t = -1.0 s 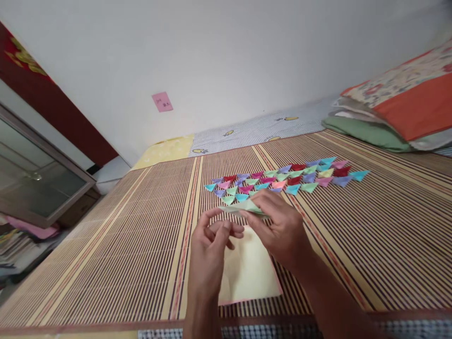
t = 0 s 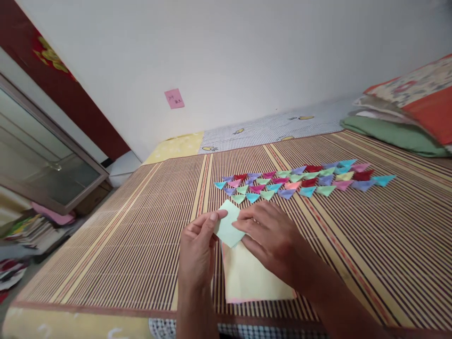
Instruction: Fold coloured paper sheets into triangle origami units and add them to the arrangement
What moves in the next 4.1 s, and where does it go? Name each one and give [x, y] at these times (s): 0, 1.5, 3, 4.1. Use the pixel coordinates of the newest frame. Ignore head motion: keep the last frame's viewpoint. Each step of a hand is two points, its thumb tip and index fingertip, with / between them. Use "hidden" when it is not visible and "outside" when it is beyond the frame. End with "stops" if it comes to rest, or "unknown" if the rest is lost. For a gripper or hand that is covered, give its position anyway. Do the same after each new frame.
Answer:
light green origami paper: [230, 224] [240, 221] [243, 223] [245, 221]
left hand: [218, 211]/[223, 213] [242, 223]/[241, 231] [249, 227]/[243, 233] [250, 222]/[234, 229]
right hand: [239, 231]/[234, 231] [251, 219]/[254, 224] [253, 218]/[258, 228] [254, 215]/[263, 222]

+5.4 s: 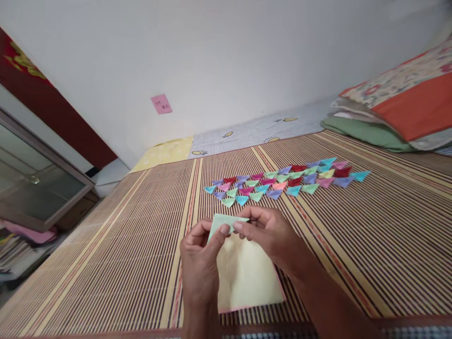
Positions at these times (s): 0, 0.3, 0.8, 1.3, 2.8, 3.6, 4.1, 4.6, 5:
light green origami paper: [226, 225] [226, 223] [236, 225] [236, 226] [249, 211] hidden hidden hidden hidden
left hand: [228, 226]/[223, 234] [228, 223]/[223, 234] [239, 225]/[237, 235] [237, 225]/[233, 238] [231, 221]/[235, 237] unknown
right hand: [234, 225]/[235, 229] [242, 217]/[235, 222] [239, 231]/[247, 238] [242, 227]/[245, 235] [249, 216]/[251, 219] unknown

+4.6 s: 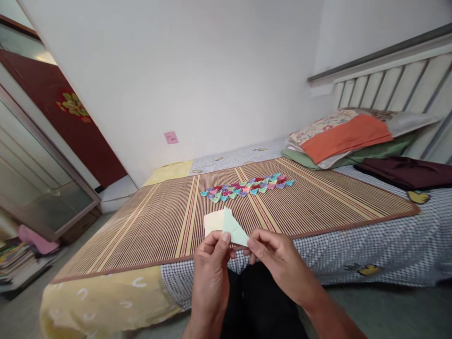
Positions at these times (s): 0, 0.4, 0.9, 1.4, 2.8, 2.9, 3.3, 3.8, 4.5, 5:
light green origami paper: [234, 231] [241, 236] [247, 238] [251, 242] [245, 249] [244, 251] [242, 251] [240, 247] [241, 249] [242, 252]
left hand: [230, 232]/[233, 240] [234, 238]/[238, 251] [244, 242]/[246, 252] [242, 239]/[243, 255] [236, 233]/[246, 235] [237, 234]/[245, 236] [239, 236]/[243, 234] [235, 238]/[238, 236] [234, 237]/[237, 246] [238, 240]/[234, 248]
right hand: [246, 237]/[250, 257] [248, 235]/[248, 246] [245, 235]/[249, 244] [253, 222]/[251, 234] [248, 239]/[237, 236] [247, 241]/[236, 236] [247, 242]/[237, 228] [245, 237]/[244, 245] [239, 247]/[239, 252] [236, 251]/[239, 257]

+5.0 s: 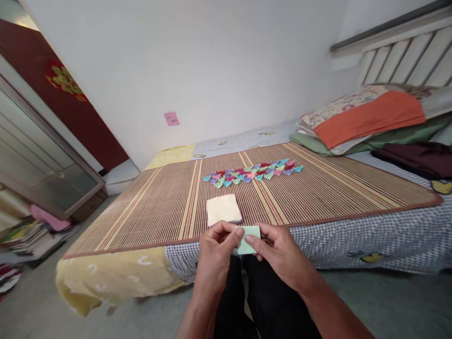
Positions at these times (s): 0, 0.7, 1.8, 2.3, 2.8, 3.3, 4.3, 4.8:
light green origami paper: [249, 239] [239, 229] [240, 229] [252, 236] [254, 229] [248, 231] [250, 240] [251, 241]
left hand: [245, 227]/[240, 235] [234, 219]/[230, 231] [233, 219]/[232, 229] [245, 223]/[244, 236] [249, 234]/[252, 231] [243, 240]/[246, 228] [245, 239]/[249, 242] [244, 233]/[242, 243]
right hand: [242, 239]/[245, 244] [251, 231]/[255, 247] [251, 232]/[254, 247] [246, 234]/[252, 243] [251, 220]/[252, 230] [259, 227]/[251, 223] [256, 230]/[256, 241] [256, 229]/[261, 239]

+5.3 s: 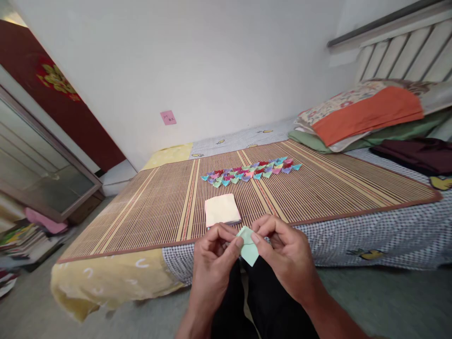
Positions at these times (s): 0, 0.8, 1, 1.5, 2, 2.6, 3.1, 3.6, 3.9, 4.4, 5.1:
light green origami paper: [247, 245] [250, 243] [250, 242] [250, 240] [240, 239] [241, 240] [253, 257] [253, 233] [241, 225] [243, 221] [242, 230]
left hand: [244, 236]/[240, 248] [247, 238]/[239, 236] [248, 238]/[243, 242] [249, 237]/[245, 240] [240, 232]/[236, 242] [239, 232]/[233, 242] [246, 242]/[240, 255] [247, 233]/[243, 247] [234, 226]/[234, 242] [245, 229]/[245, 239] [237, 231]/[242, 229]
right hand: [253, 234]/[260, 245] [253, 227]/[254, 234] [253, 227]/[256, 234] [253, 225]/[255, 232] [242, 238]/[248, 242] [248, 228]/[251, 246] [248, 238]/[261, 254] [246, 231]/[250, 239] [243, 238]/[251, 250] [249, 230]/[250, 237] [253, 230]/[243, 230]

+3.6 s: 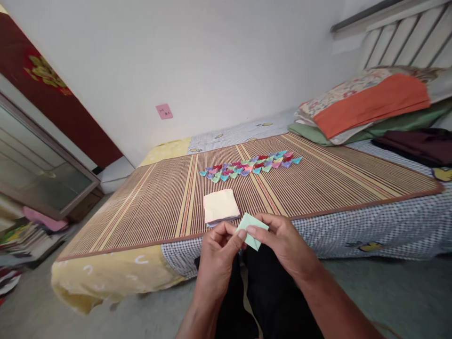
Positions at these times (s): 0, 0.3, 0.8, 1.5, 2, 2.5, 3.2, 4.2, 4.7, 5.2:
light green origami paper: [252, 230] [240, 221] [242, 218] [241, 226] [238, 230] [240, 226] [239, 232] [233, 243] [234, 244] [236, 238]
left hand: [246, 230]/[242, 244] [233, 223]/[232, 239] [244, 226]/[244, 236] [235, 228]/[241, 225] [235, 234]/[238, 231] [231, 236]/[242, 232] [230, 237]/[239, 250] [225, 226]/[228, 228] [229, 231]/[235, 245] [237, 231]/[235, 245]
right hand: [245, 227]/[249, 235] [242, 235]/[251, 246] [248, 227]/[249, 234] [252, 227]/[242, 227] [249, 235]/[244, 234] [250, 235]/[245, 237] [243, 245]/[235, 242] [242, 251]/[235, 260] [244, 252]/[238, 261] [245, 243]/[245, 253]

